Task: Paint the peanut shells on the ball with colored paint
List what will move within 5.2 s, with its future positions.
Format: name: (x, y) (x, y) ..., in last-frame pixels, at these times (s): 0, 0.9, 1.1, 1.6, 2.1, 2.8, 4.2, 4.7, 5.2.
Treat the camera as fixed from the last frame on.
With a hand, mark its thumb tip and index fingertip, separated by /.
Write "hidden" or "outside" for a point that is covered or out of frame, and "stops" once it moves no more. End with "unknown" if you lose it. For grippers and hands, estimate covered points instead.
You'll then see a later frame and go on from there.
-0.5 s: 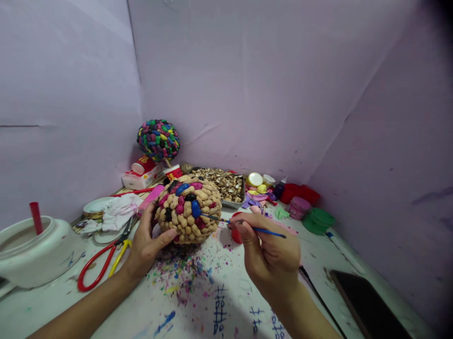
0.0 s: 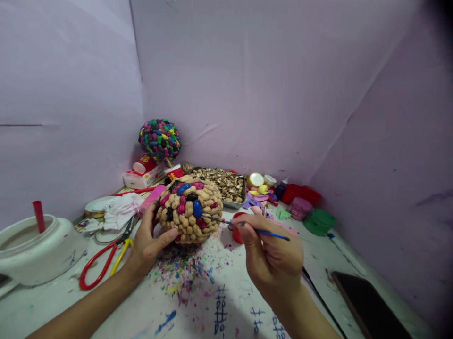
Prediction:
blue-handled paintbrush: (248, 228) (255, 230) (251, 235) (245, 240) (258, 239) (249, 238) (237, 246) stops
right hand: (242, 224)/(231, 226) (247, 225)/(238, 227) (241, 229)/(234, 229) (236, 236)/(227, 233) (246, 235)/(232, 231) (241, 231)/(228, 233) (232, 241)/(219, 241) stops

